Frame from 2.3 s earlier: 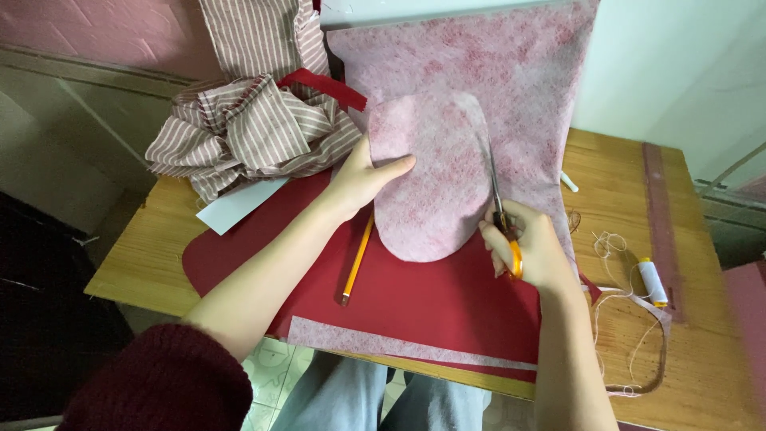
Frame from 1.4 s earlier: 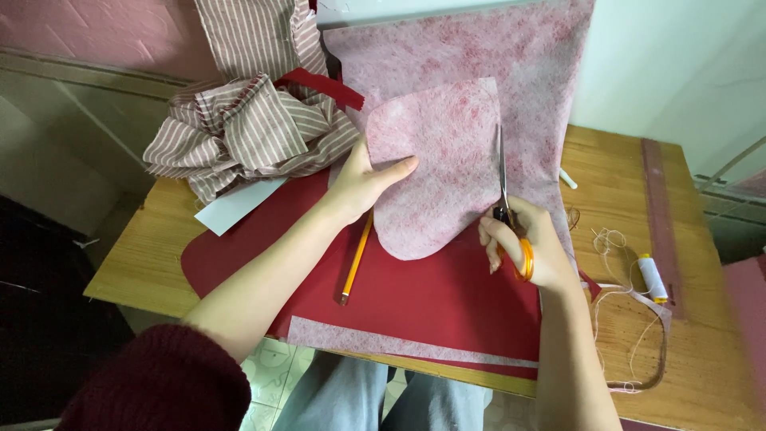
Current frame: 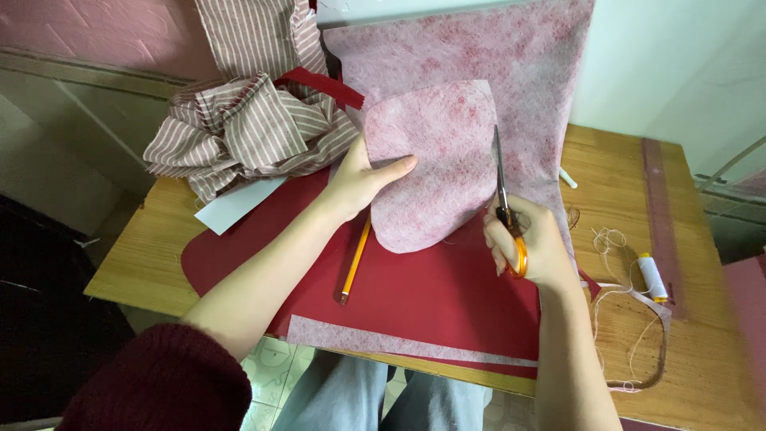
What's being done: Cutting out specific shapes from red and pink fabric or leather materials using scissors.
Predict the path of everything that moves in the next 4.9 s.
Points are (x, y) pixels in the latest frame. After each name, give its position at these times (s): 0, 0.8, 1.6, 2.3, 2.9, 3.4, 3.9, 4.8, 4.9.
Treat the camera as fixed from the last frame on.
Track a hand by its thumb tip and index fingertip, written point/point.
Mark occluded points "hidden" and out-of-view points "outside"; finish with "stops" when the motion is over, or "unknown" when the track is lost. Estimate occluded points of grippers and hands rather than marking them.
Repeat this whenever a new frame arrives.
orange-handled scissors: (504, 212) (509, 210) (509, 210) (511, 208) (511, 208) (510, 208) (510, 209) (468, 186) (464, 186)
small rounded pink fabric piece: (432, 165) (434, 169) (440, 183) (442, 187) (441, 187) (436, 183) (437, 182) (393, 178) (396, 180)
left hand: (420, 168)/(400, 119) (419, 170)/(403, 124) (424, 183)/(415, 138) (425, 187)/(419, 139) (424, 186)/(419, 140) (417, 183)/(409, 135) (423, 181)/(418, 142) (381, 173)/(375, 133) (383, 175)/(376, 136)
right hand: (487, 223)/(484, 229) (492, 219)/(485, 225) (492, 220)/(493, 229) (495, 218)/(495, 231) (497, 218)/(493, 229) (493, 215)/(489, 225) (497, 222)/(494, 226) (454, 201)/(452, 207) (452, 202)/(449, 207)

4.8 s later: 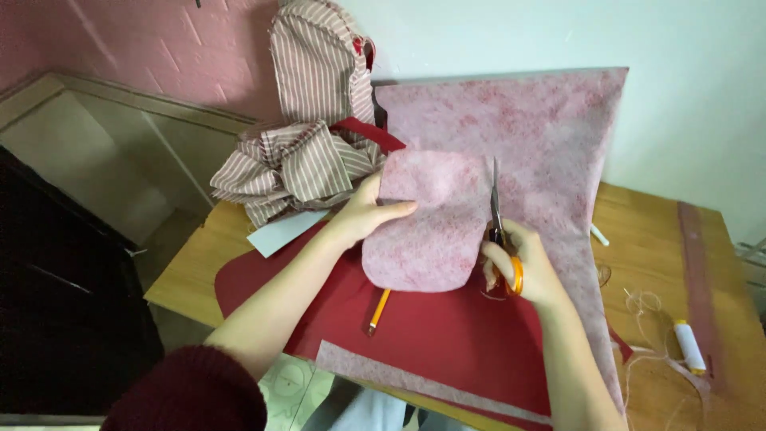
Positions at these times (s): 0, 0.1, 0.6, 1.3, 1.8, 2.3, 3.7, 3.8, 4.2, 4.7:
small rounded pink fabric piece: (429, 219) (431, 220) (439, 226) (440, 228) (440, 227) (441, 228) (432, 219) (431, 216) (431, 217) (430, 224)
left hand: (418, 213)/(415, 177) (420, 215)/(416, 180) (429, 215)/(426, 180) (431, 218)/(429, 183) (430, 216)/(426, 183) (433, 217)/(430, 181) (421, 213)/(421, 176) (419, 212)/(419, 173) (418, 214)/(418, 173) (421, 219)/(422, 179)

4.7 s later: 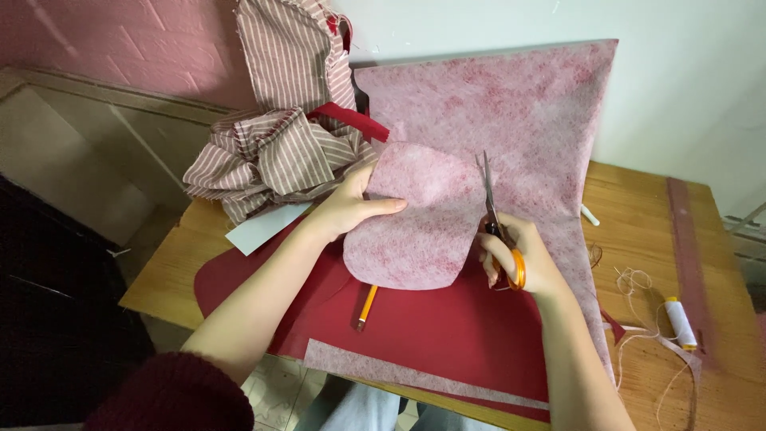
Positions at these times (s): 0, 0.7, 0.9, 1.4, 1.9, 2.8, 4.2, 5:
small rounded pink fabric piece: (416, 215) (415, 215) (414, 214) (412, 212) (409, 211) (406, 213) (401, 213) (399, 212)
left hand: (406, 211)/(406, 168) (403, 212)/(404, 169) (401, 214)/(403, 173) (402, 215)/(403, 172) (400, 209)/(401, 165) (389, 210)/(393, 167) (389, 211)/(394, 165) (388, 207)/(393, 160)

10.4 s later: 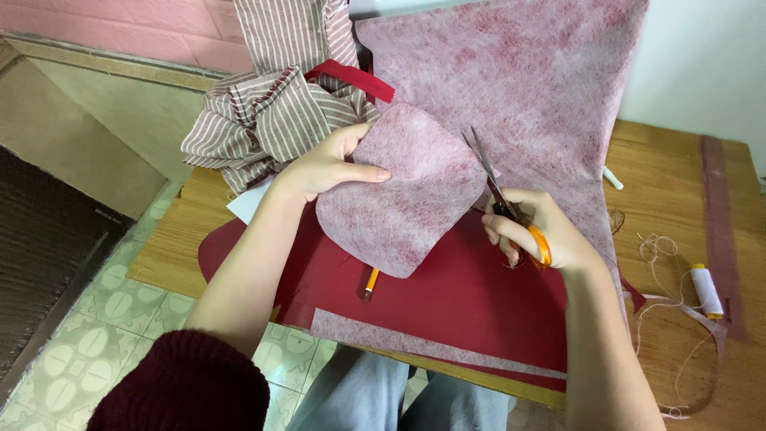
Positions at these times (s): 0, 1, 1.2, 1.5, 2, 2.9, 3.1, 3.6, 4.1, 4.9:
orange-handled scissors: (499, 201) (497, 203) (497, 203) (497, 203) (497, 206) (494, 210) (493, 212) (493, 215) (502, 214) (491, 218)
small rounded pink fabric piece: (401, 188) (399, 189) (397, 187) (396, 185) (393, 182) (386, 180) (385, 182) (383, 186) (381, 192) (389, 201)
left hand: (390, 186)/(401, 138) (386, 183)/(397, 136) (384, 182)/(396, 132) (383, 180)/(394, 130) (373, 177)/(377, 126) (363, 170)/(372, 121) (358, 171)/(369, 123) (354, 173)/(367, 126) (352, 179)/(366, 130) (366, 190)/(383, 142)
right hand: (491, 223)/(486, 229) (490, 226)/(485, 230) (489, 227)/(482, 231) (490, 229)/(487, 235) (490, 232)/(491, 241) (488, 236)/(492, 248) (489, 238)/(490, 250) (491, 244)/(485, 252) (495, 240)/(492, 249) (480, 245)/(481, 255)

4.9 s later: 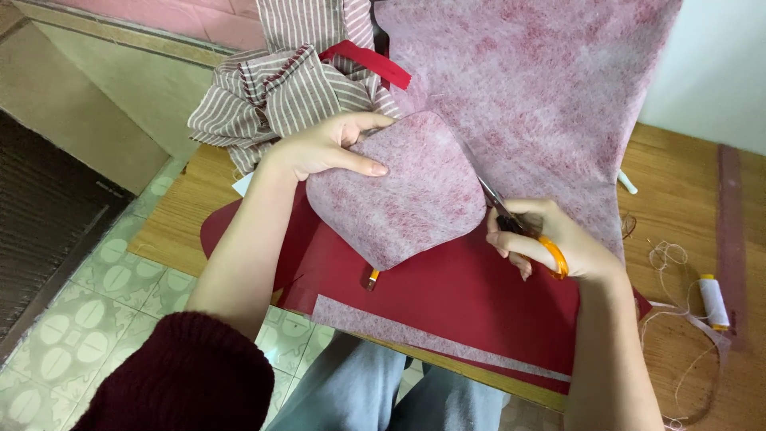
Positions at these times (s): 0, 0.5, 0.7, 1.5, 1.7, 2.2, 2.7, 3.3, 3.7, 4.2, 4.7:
left hand: (376, 178)/(396, 130) (388, 186)/(409, 138) (386, 183)/(407, 136) (386, 177)/(406, 133) (390, 177)/(412, 129) stops
right hand: (491, 241)/(491, 251) (491, 242)/(491, 249) (495, 240)/(492, 246) (498, 237)/(491, 241) (496, 238)/(495, 244) (497, 236)/(497, 244) (499, 235)/(493, 237) (500, 235)/(497, 239) (501, 234)/(488, 231) (497, 234)/(491, 238) (500, 235)/(498, 242)

